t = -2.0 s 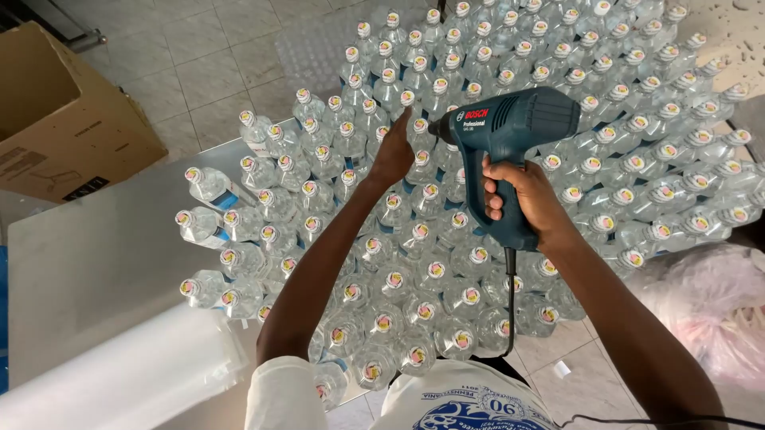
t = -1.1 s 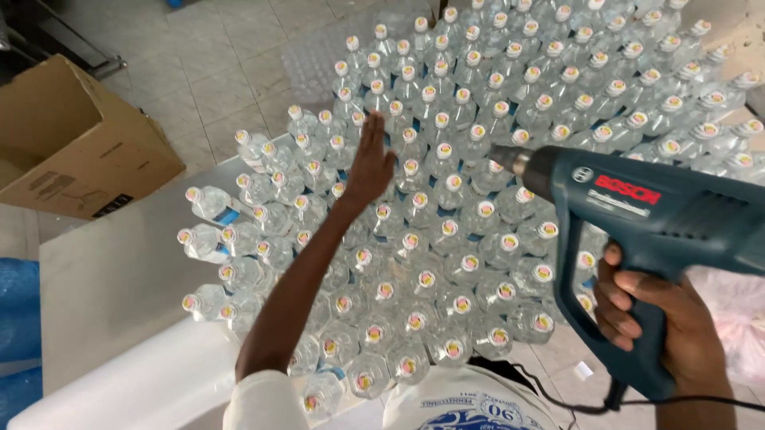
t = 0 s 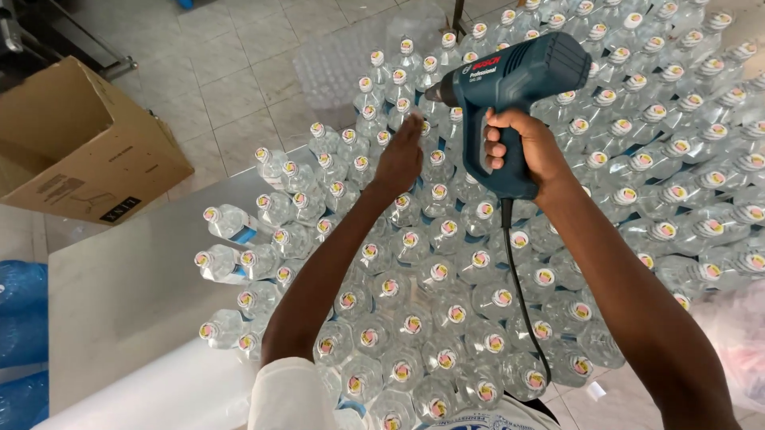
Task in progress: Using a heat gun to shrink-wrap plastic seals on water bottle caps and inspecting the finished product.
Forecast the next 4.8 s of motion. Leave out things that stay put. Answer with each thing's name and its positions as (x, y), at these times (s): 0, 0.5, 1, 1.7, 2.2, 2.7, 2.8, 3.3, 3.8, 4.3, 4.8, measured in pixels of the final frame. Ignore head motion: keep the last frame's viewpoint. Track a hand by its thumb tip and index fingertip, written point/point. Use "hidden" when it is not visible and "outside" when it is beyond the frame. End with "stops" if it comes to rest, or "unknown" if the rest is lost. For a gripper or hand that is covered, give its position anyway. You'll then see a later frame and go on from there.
teal Bosch heat gun: (508, 93) (474, 88) (444, 90) (472, 82) (479, 78) (488, 77) (515, 70) outside outside outside outside
left hand: (417, 146)/(420, 121) (347, 100)/(344, 63) (341, 80)/(330, 62) (367, 78)/(376, 41) (374, 54)/(360, 29) (379, 67)/(377, 41) (386, 78)/(385, 54) (299, 72)/(271, 42) outside/(581, 378) (620, 358)/(627, 328) (611, 389)/(623, 357)
right hand: (488, 121)/(487, 114) (459, 121)/(455, 117) (429, 120)/(425, 116) (453, 112)/(452, 108) (459, 107)/(458, 102) (466, 109)/(464, 103) (492, 106)/(490, 97) outside outside outside outside

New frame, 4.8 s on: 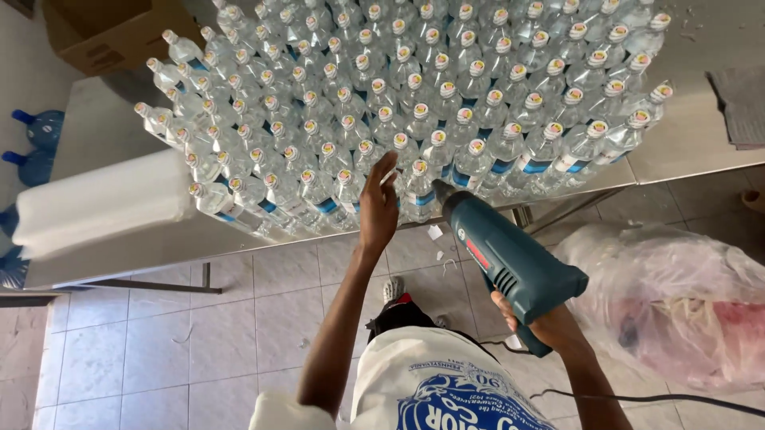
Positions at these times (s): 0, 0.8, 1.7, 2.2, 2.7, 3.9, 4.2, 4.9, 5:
teal Bosch heat gun: (520, 269) (477, 194) (434, 105) (404, 37) outside outside outside outside outside
left hand: (387, 184)/(393, 152) (350, 161)/(357, 140) (322, 117)/(331, 106) (302, 108)/(312, 88) (367, 88)/(370, 58) (370, 11)/outside outside outside outside
right hand: (501, 307)/(493, 303) (454, 226)/(450, 212) (410, 138)/(409, 130) (383, 70)/(389, 76) (387, 9)/(390, 13) outside outside outside outside

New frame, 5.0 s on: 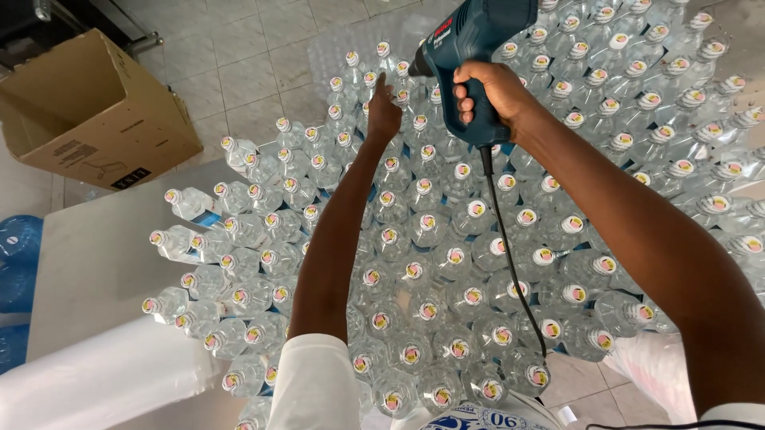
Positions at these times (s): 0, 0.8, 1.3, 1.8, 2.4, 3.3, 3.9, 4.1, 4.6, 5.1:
teal Bosch heat gun: (475, 48) (454, 31) (552, 14) (622, 71) outside outside outside outside (688, 375) (649, 310)
left hand: (393, 111)/(383, 72) (360, 70)/(361, 30) (387, 62)/(380, 38) (396, 92)/(397, 70) (431, 214)/(438, 179) (542, 326)/(561, 309) (505, 327)/(523, 304) (495, 314)/(514, 290) (529, 323)/(527, 287) (482, 285)/(475, 247)
right hand: (456, 76)/(457, 79) (439, 56)/(438, 60) (540, 24)/(540, 19) (582, 113)/(578, 99) outside outside outside outside (665, 424)/(651, 407) (630, 350)/(611, 338)

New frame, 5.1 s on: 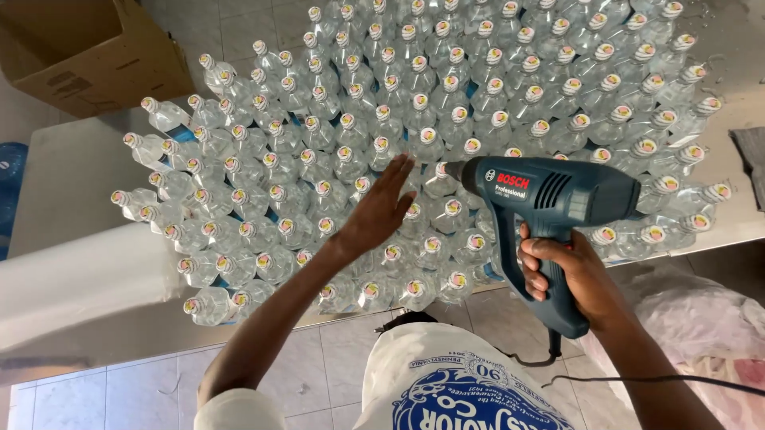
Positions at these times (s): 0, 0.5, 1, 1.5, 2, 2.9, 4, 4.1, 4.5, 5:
teal Bosch heat gun: (547, 209) (515, 132) (496, 76) (494, 21) outside outside outside outside (666, 342) (689, 405)
left hand: (414, 195)/(413, 162) (414, 158)/(420, 125) (409, 126)/(412, 89) (402, 108)/(407, 78) (428, 92)/(436, 69) outside (403, 49)/(402, 1) (420, 103)/(436, 67) (495, 287)/(528, 324) (524, 253)/(541, 241)
right hand: (526, 244)/(515, 238) (491, 172)/(486, 169) (472, 113)/(471, 110) (466, 54)/(470, 52) (449, 24)/(455, 23) (444, 3)/(444, 4) (710, 177)/(707, 159) (731, 220)/(728, 199) (650, 387)/(639, 374) outside

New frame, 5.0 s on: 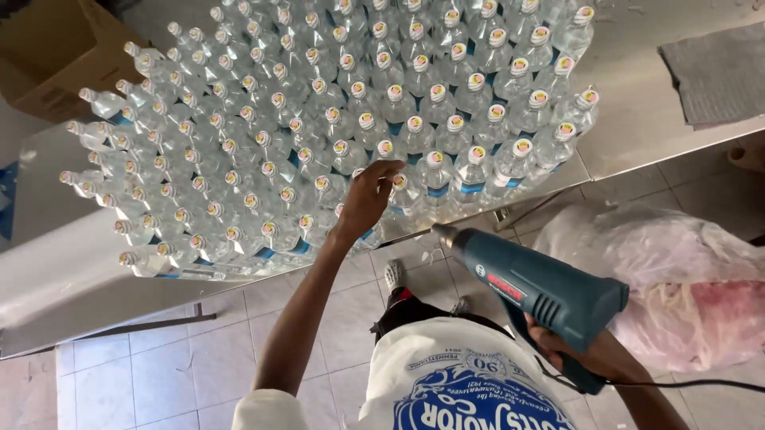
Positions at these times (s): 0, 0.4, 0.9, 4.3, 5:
teal Bosch heat gun: (544, 299) (510, 278) (492, 217) outside outside
left hand: (388, 176)/(403, 164) (381, 184)/(396, 165) (354, 170)/(363, 141) (208, 201)/(228, 212) (300, 76)/(312, 68)
right hand: (531, 334)/(527, 325) (504, 307)/(495, 296) (485, 259)/(469, 246) outside outside

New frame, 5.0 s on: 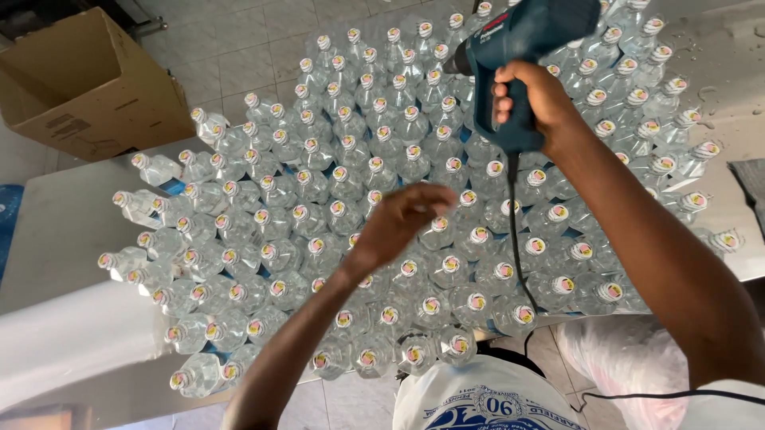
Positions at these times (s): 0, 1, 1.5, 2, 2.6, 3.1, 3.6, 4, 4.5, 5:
teal Bosch heat gun: (520, 50) (719, 192) outside (671, 53) outside (521, 6) outside (564, 18) outside outside
left hand: (444, 208)/(453, 197) (436, 141)/(431, 107) (527, 267)/(548, 239) (436, 75)/(440, 66) (430, 54)/(430, 40) (402, 48)/(413, 15) (413, 30)/(408, 1) (433, 68)/(442, 41) outside unknown
right hand: (499, 77)/(500, 78) (694, 240)/(681, 227) outside unknown

